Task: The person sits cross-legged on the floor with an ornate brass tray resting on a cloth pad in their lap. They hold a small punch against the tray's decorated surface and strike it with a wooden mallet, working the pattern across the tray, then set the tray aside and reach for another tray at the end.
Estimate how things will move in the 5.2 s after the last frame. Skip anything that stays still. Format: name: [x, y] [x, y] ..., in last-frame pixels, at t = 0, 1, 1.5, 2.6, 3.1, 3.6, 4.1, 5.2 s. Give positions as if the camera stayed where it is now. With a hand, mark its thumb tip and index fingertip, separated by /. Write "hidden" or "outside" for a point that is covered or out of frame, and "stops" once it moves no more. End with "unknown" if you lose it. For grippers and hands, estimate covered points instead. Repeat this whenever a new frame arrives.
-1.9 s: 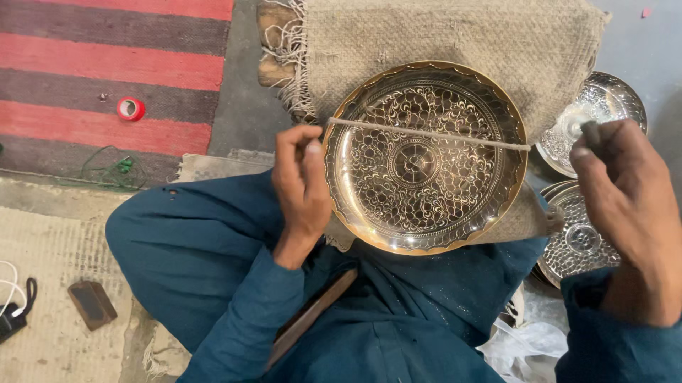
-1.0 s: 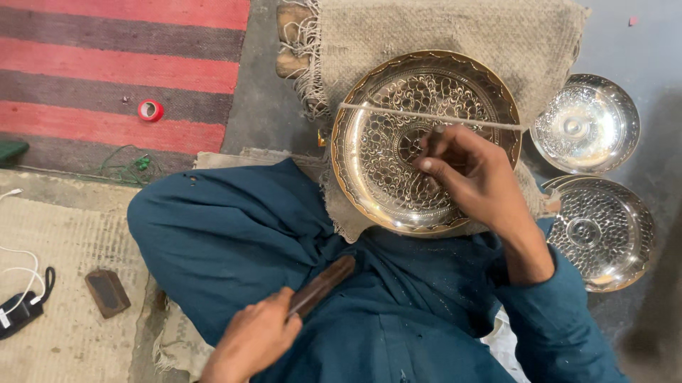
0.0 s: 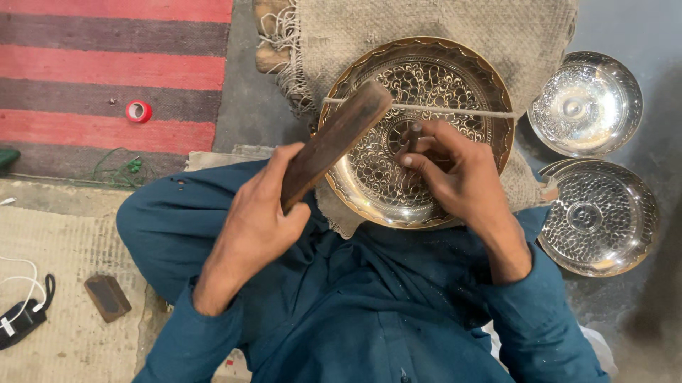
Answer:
dark wooden mallet stick: [320, 157] [306, 145] [305, 141] [320, 121] [307, 129] [303, 141] [312, 193] [312, 166]
small metal punch with red tip: [412, 146] [411, 151] [411, 153] [412, 149] [410, 150] [427, 131] [400, 152] [398, 152]
left hand: [300, 202]/[297, 144] [285, 159]/[323, 104] [284, 151]/[321, 103] [292, 155]/[312, 90] [278, 143]/[322, 93] [278, 172]/[295, 106] [308, 231]/[299, 172] [295, 199]/[297, 137]
right hand: [408, 159]/[411, 128] [408, 163]/[406, 130] [408, 167]/[405, 136] [409, 165]/[406, 135] [406, 164]/[408, 148] [418, 147]/[414, 123] [404, 170]/[396, 147] [402, 169]/[394, 150]

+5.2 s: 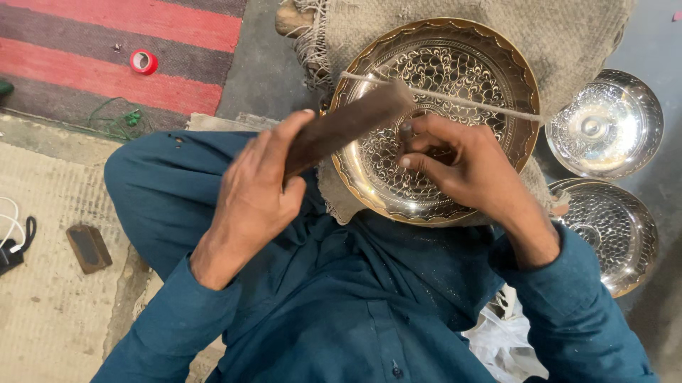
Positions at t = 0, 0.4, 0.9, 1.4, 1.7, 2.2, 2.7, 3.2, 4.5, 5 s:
dark wooden mallet stick: [318, 141] [318, 130] [316, 128] [308, 135] [315, 129] [322, 112] [300, 149] [306, 194] [304, 160] [304, 171]
small metal punch with red tip: [407, 144] [409, 144] [408, 144] [407, 145] [411, 140] [419, 137] [410, 140] [401, 154] stops
left hand: [294, 175]/[306, 111] [301, 176]/[301, 107] [294, 168]/[299, 101] [280, 151]/[305, 95] [295, 166]/[308, 99] [301, 159]/[311, 75] [280, 175]/[300, 112] [314, 235]/[300, 175] [295, 198]/[285, 135] [284, 194]/[294, 139]
right hand: [409, 162]/[403, 141] [409, 163]/[403, 136] [410, 162]/[399, 139] [409, 161]/[401, 144] [412, 159]/[407, 139] [414, 160]/[417, 138] [411, 161]/[406, 141] [408, 172]/[392, 147] [400, 170]/[388, 148] [402, 172]/[394, 159]

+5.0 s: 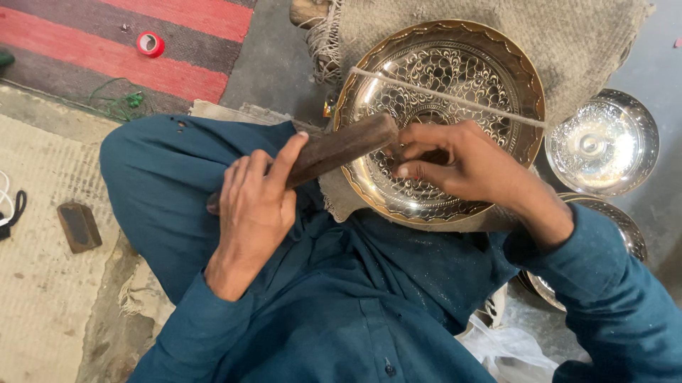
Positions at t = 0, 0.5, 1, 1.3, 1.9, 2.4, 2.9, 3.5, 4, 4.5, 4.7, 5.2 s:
dark wooden mallet stick: [304, 165] [293, 143] [306, 157] [294, 144] [307, 155] [285, 166] [305, 215] [310, 202] [310, 200] [302, 196] [300, 193] [312, 195]
small metal punch with red tip: [397, 156] [397, 154] [397, 153] [398, 155] [393, 154] [400, 145] [386, 174] stops
left hand: [282, 186]/[297, 132] [295, 182]/[276, 119] [283, 179]/[298, 125] [290, 178]/[279, 117] [283, 187]/[290, 126] [287, 199]/[271, 139] [313, 253]/[295, 203] [298, 235]/[293, 178] [294, 232]/[294, 177] [290, 221]/[284, 169] [289, 220]/[282, 167] [291, 222]/[299, 168]
right hand: [402, 174]/[395, 160] [404, 174]/[393, 152] [402, 173]/[393, 160] [406, 173]/[392, 155] [404, 172]/[389, 156] [401, 167]/[382, 154] [400, 193]/[377, 173] [396, 192]/[376, 171] [397, 192]/[376, 173] [399, 194]/[380, 177] [399, 194]/[378, 175] [397, 195]/[378, 183]

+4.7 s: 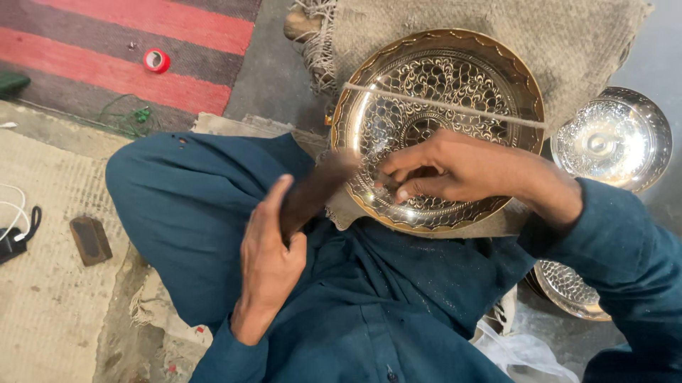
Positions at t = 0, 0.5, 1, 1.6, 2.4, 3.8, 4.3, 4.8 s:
dark wooden mallet stick: [303, 203] [315, 204] [289, 198] [294, 195] [305, 209] [289, 292] [289, 292] [296, 288]
small metal punch with red tip: [389, 182] [390, 183] [392, 183] [388, 175] [384, 181] [564, 140] [607, 161] [425, 161]
left hand: [293, 230]/[283, 178] [295, 231]/[301, 178] [298, 228]/[273, 176] [306, 233]/[291, 181] [288, 237]/[291, 182] [339, 142]/[327, 137] [328, 116]/[330, 105] [296, 305]/[288, 273]
right hand: [401, 201]/[380, 182] [399, 203]/[380, 191] [404, 201]/[381, 185] [399, 195]/[381, 176] [401, 197]/[378, 186] [540, 140]/[539, 130] [591, 177]/[596, 168] [427, 182]/[420, 164]

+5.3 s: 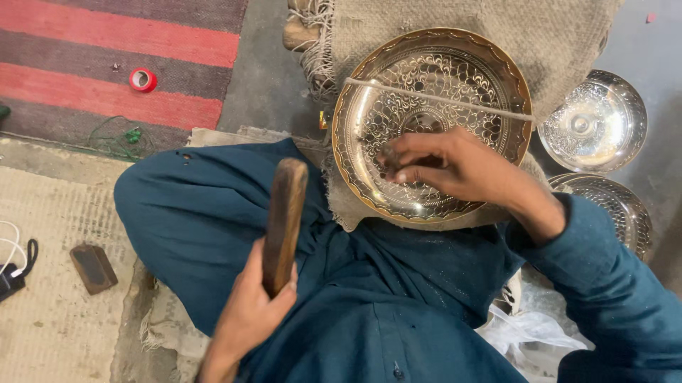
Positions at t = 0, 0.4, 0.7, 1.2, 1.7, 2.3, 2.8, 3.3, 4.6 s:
dark wooden mallet stick: [280, 238] [302, 202] [291, 176] [306, 185] [304, 178] [305, 175] [294, 171] [299, 167] [302, 151]
left hand: [294, 281]/[284, 242] [304, 232]/[295, 192] [299, 217]/[277, 162] [287, 208]/[295, 154] [293, 206]/[291, 150] [293, 204]/[293, 149] [290, 197]/[277, 139] [304, 206]/[283, 145] [292, 189]/[286, 126]

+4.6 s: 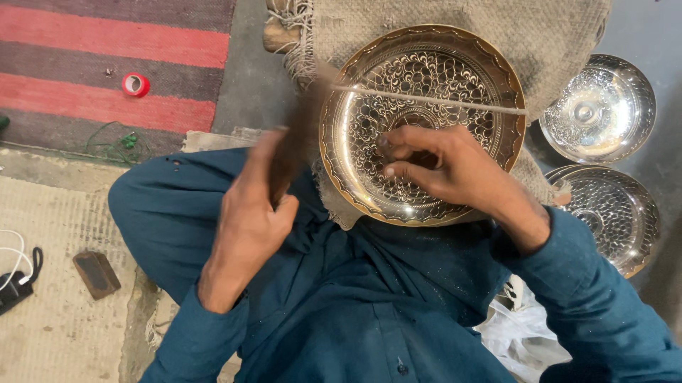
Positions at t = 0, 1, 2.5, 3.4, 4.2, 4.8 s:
dark wooden mallet stick: [290, 155] [304, 157] [301, 159] [299, 152] [319, 116] [321, 124]
small metal punch with red tip: [385, 151] [387, 153] [390, 148] [410, 139] stops
left hand: [286, 192]/[276, 129] [280, 181]/[284, 128] [279, 189]/[294, 129] [294, 198]/[285, 132] [286, 162]/[303, 84] [279, 156]/[310, 88]
right hand: [393, 171]/[385, 154] [390, 171]/[382, 151] [392, 168]/[387, 151] [411, 158]/[409, 132] [405, 163]/[411, 133] [402, 162]/[408, 133]

